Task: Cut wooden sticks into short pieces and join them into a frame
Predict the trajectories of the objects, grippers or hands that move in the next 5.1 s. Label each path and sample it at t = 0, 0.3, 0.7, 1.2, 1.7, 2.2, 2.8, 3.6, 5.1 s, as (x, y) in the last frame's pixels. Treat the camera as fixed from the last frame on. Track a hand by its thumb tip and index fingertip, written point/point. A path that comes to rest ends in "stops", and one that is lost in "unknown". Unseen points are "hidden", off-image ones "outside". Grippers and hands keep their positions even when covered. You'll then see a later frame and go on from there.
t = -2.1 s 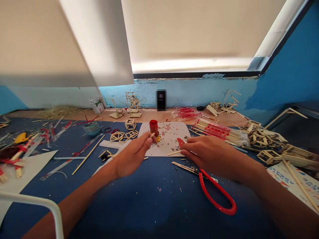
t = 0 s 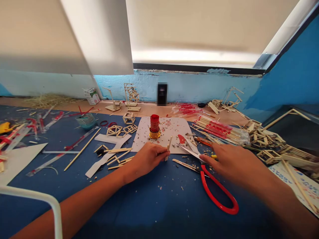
scissors with red and yellow handles: (203, 161) (206, 160) (228, 160) (203, 167) (199, 168) (209, 166) (212, 174) (220, 167) (208, 181)
wooden stick: (168, 149) (168, 148) (182, 132) (201, 142) (197, 144) (216, 140) (226, 152) (176, 85) (192, 139)
short wooden stick piece: hidden hidden hidden hidden hidden (211, 150) (229, 167) (163, 84) (189, 141)
left hand: (170, 152)/(163, 162) (170, 152)/(164, 161) (156, 145)/(164, 151) (161, 161)/(172, 156) (169, 163)/(172, 167) (188, 151)/(190, 151) (205, 161)/(208, 154) (165, 99)/(161, 106) (188, 143)/(180, 145)
right hand: (199, 156)/(208, 156) (209, 172)/(213, 160) (230, 178)/(208, 162) (197, 188)/(195, 157) (188, 184)/(189, 163) (198, 173)/(197, 173) (209, 190)/(204, 164) (215, 177)/(219, 165) (200, 142)/(196, 152)

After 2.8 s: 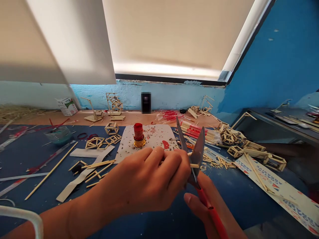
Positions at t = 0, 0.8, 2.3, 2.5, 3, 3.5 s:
scissors with red and yellow handles: (194, 176) (202, 168) (195, 184) stops
wooden stick: (191, 154) (151, 100) (169, 145) (169, 145) (169, 144) (173, 168)
short wooden stick piece: (194, 166) (140, 100) (166, 148) (166, 148) (167, 148) (169, 170)
left hand: (175, 164)/(180, 157) (143, 113)/(140, 119) (165, 149)/(159, 152) (165, 147)/(160, 150) (165, 146)/(160, 151) (164, 171)/(162, 181)
right hand: (187, 191)/(184, 167) (195, 178)/(199, 166) (176, 148)/(174, 157) (173, 146)/(172, 153) (171, 148)/(174, 156) (175, 173)/(187, 183)

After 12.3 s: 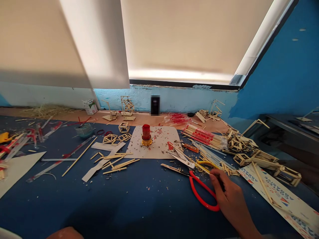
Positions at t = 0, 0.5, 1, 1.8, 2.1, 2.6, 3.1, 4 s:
wooden stick: (203, 169) (185, 174) (170, 161) (168, 162) (165, 153) (165, 156) (165, 157) (166, 171)
right hand: (211, 175)/(208, 175) (199, 178)/(194, 179) (193, 135)/(194, 125) (193, 130)/(195, 133) (196, 147)/(204, 154) (202, 186)/(206, 172) (200, 183)/(203, 178) (193, 141)/(195, 142)

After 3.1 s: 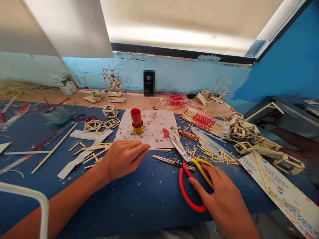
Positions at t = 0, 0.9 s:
wooden stick: (159, 149) (158, 168)
left hand: (147, 150)/(149, 149) (147, 160)/(153, 159)
right hand: (197, 177)/(200, 170) (192, 128)/(193, 129)

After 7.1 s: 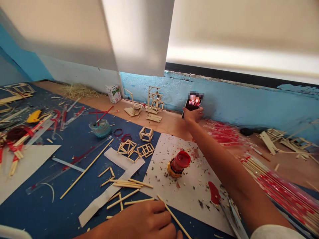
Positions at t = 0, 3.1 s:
black smartphone: (193, 105) (210, 140)
left hand: (177, 235)/(174, 238) (101, 235)/(115, 202)
right hand: (190, 108)/(197, 108) outside

